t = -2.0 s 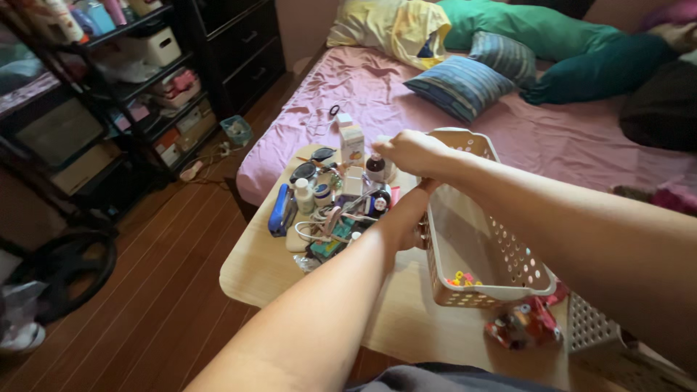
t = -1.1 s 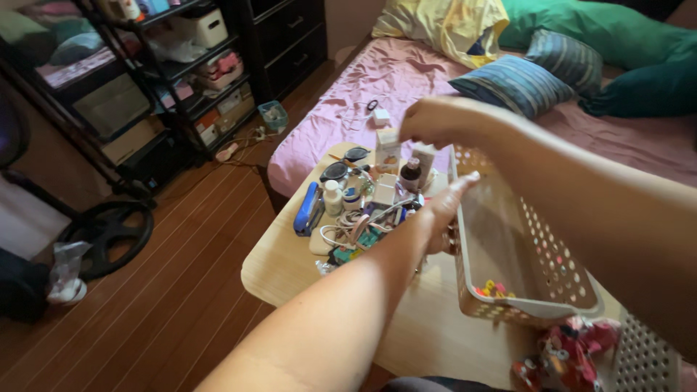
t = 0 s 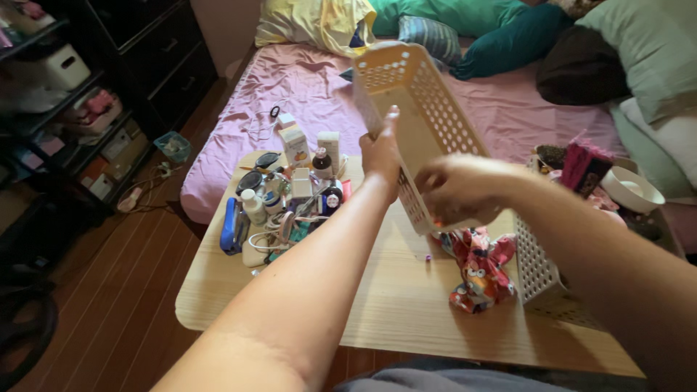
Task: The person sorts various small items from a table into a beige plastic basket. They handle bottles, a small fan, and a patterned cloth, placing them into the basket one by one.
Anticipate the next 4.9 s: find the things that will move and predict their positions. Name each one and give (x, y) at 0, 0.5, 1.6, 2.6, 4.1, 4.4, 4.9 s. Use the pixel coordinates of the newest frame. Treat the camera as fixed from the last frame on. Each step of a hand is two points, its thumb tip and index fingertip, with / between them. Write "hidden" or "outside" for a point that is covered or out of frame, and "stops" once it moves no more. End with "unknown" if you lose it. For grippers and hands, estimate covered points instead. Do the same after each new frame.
beige perforated plastic basket: (419, 125) (399, 131) (456, 110) (448, 47) (423, 83) (391, 113) (397, 200)
bunch of colorful beads: hidden hidden hidden (392, 184) (404, 200) (431, 206) (453, 205)
left hand: (393, 111)/(380, 128) (408, 99)/(348, 103) (478, 148)/(438, 79) (466, 91)/(415, 11) (439, 68)/(380, 21) (395, 72)/(356, 66) (404, 152)/(394, 161)
right hand: (429, 203)/(418, 189) (429, 196)/(415, 196) (376, 193)/(361, 189) (388, 179)/(382, 175) (392, 179)/(382, 185) (418, 199)/(429, 206) (452, 194)/(460, 204)

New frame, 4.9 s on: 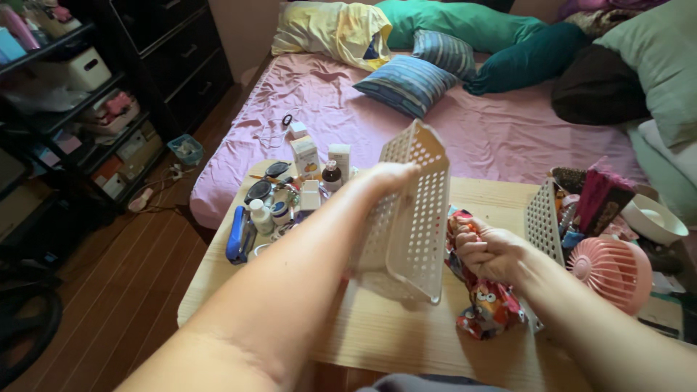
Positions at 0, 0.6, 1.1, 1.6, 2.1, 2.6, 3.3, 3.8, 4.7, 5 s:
beige perforated plastic basket: (405, 218) (423, 245) (433, 257) stops
bunch of colorful beads: (463, 226) (463, 193) hidden hidden hidden outside outside (603, 80) (518, 143) (492, 153)
round white container: (653, 218) (653, 218) (653, 218) (653, 218) (685, 188) outside (526, 136) (493, 144) hidden hidden
left hand: (415, 169)/(405, 178) (410, 207)/(397, 202) (567, 89)/(555, 106) outside outside outside (500, 100)/(533, 122) (465, 101)/(489, 107) (434, 128)/(457, 125) (420, 133)/(437, 132)
right hand: (462, 215)/(470, 227) (457, 186)/(466, 195) (557, 109)/(558, 131) outside outside outside (544, 45)/(547, 74) (513, 48)/(513, 76) (456, 91)/(453, 106) (454, 98)/(444, 97)

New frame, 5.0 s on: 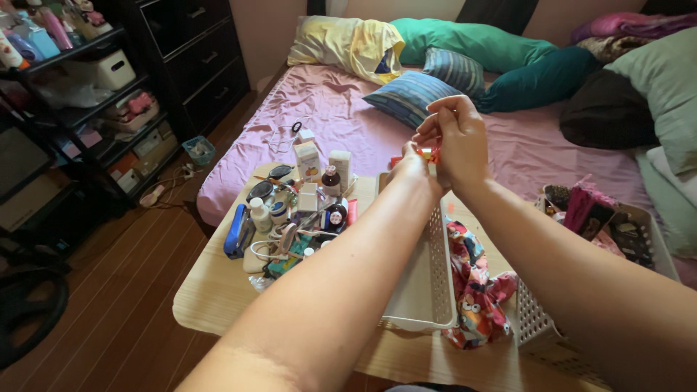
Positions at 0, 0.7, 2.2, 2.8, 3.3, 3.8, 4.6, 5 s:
bunch of colorful beads: (430, 154) (495, 203) stops
round white container: hidden (423, 170) (424, 199) (431, 198) (481, 193) (493, 217) (497, 219) (499, 220)
small pink clip: hidden hidden (389, 184) (430, 178) (465, 168) (482, 189) (501, 208) (492, 207)
left hand: (413, 142)/(430, 141) (406, 142)/(420, 145) (386, 180)/(389, 168) (420, 174)/(429, 154) (464, 157)/(465, 152) (483, 183)/(483, 179) (487, 187)/(495, 194) (493, 199)/(495, 198)
right hand: (441, 110)/(432, 109) (437, 126)/(425, 115) (428, 221)/(429, 182) (420, 219)/(421, 184) (472, 211)/(497, 182) (484, 227)/(512, 212) (490, 214)/(496, 208) (502, 226)/(514, 212)

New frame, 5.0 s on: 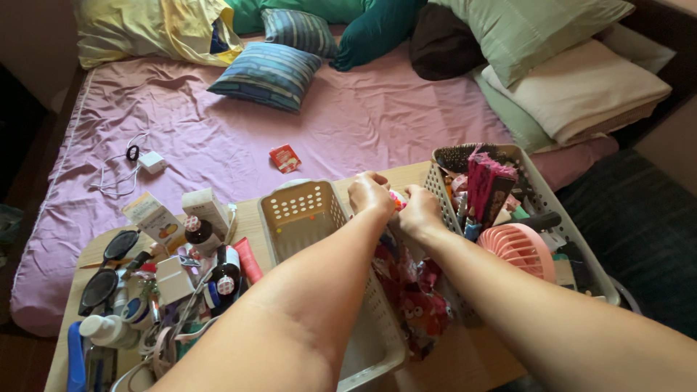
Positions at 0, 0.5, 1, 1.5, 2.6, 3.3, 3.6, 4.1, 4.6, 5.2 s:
beige perforated plastic basket: (343, 285) (343, 285) (343, 285) (322, 271) (324, 282) (319, 286) (328, 303) (330, 305) (327, 290) (323, 284)
round white container: (396, 203) (398, 204) (383, 211) stops
small pink clip: (386, 197) (372, 201) (358, 204) stops
left hand: (384, 186)/(386, 184) (381, 182)/(385, 182) (306, 203)/(310, 197) (317, 275)/(320, 272) (293, 234)/(295, 231) (285, 230)/(284, 228) (292, 243)/(289, 241) (295, 238)/(290, 229) (280, 239)/(278, 235) (274, 241)/(275, 241)
right hand: (401, 209)/(407, 189) (403, 211)/(409, 193) (322, 312)/(323, 316) (329, 351)/(323, 344) (292, 379)/(302, 386) outside/(315, 388) (291, 294)/(292, 296) (296, 273)/(293, 277) (290, 241)/(298, 241) (274, 252)/(276, 257)

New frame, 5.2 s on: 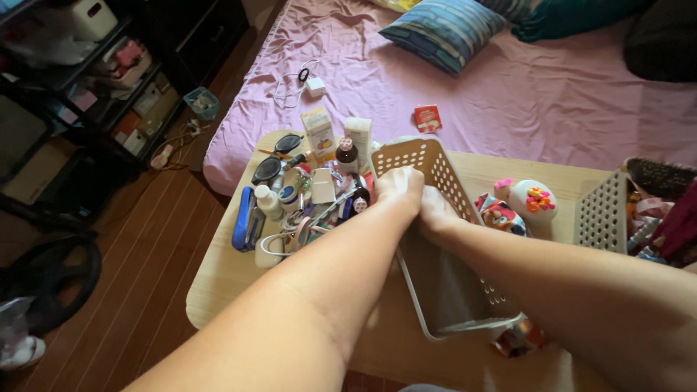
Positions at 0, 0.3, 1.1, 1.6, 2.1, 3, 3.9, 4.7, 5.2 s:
beige perforated plastic basket: (441, 245) (450, 248) (449, 231) (473, 240) (462, 242) (469, 232) (458, 235) (451, 228) (446, 224)
red patterned cloth: (501, 218) (501, 218) (501, 218) (501, 218) (501, 218) (553, 290) (440, 258) (433, 230) (444, 274)
left hand: (411, 186)/(410, 187) (410, 175)/(406, 162) (411, 184)/(411, 179) (454, 159)/(448, 149) (549, 170)/(545, 153) (410, 169)/(391, 137) (397, 168)/(373, 144) (398, 167)/(382, 158) (395, 163)/(382, 157)
right hand: (407, 196)/(405, 201) (420, 197)/(422, 194) (418, 211)/(424, 208) (466, 177)/(471, 182) (552, 189)/(555, 190) (529, 239)/(539, 230) (396, 202)/(393, 176) (419, 195)/(412, 175) (413, 223)/(422, 196)

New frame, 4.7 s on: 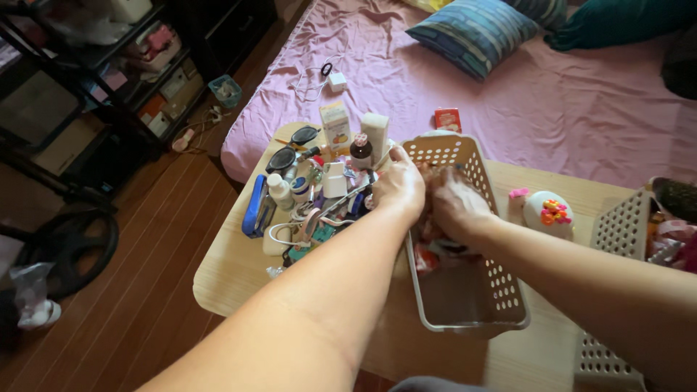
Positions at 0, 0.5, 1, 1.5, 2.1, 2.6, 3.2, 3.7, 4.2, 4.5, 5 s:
red patterned cloth: (441, 234) (453, 284) (449, 257) (459, 296) (456, 320) (454, 250) (465, 307) (466, 316) (461, 240) (464, 293) (478, 333)
left hand: (410, 168)/(394, 158) (408, 164)/(394, 157) (417, 169)/(396, 156) (406, 165)/(392, 154) (407, 168)/(391, 155) (414, 166)/(397, 159) (409, 164)/(397, 155) (408, 161)/(399, 155) (425, 168)/(411, 160) (433, 166)/(420, 176) (428, 164)/(423, 175)
right hand: (429, 198)/(424, 177) (420, 225)/(432, 199) (420, 204)/(431, 178) (429, 253)/(420, 241) (447, 308)/(433, 308) (436, 218)/(434, 207) (444, 305)/(459, 279) (435, 285)/(458, 270) (437, 205)/(444, 201) (435, 257)/(433, 217) (438, 326)/(454, 294)

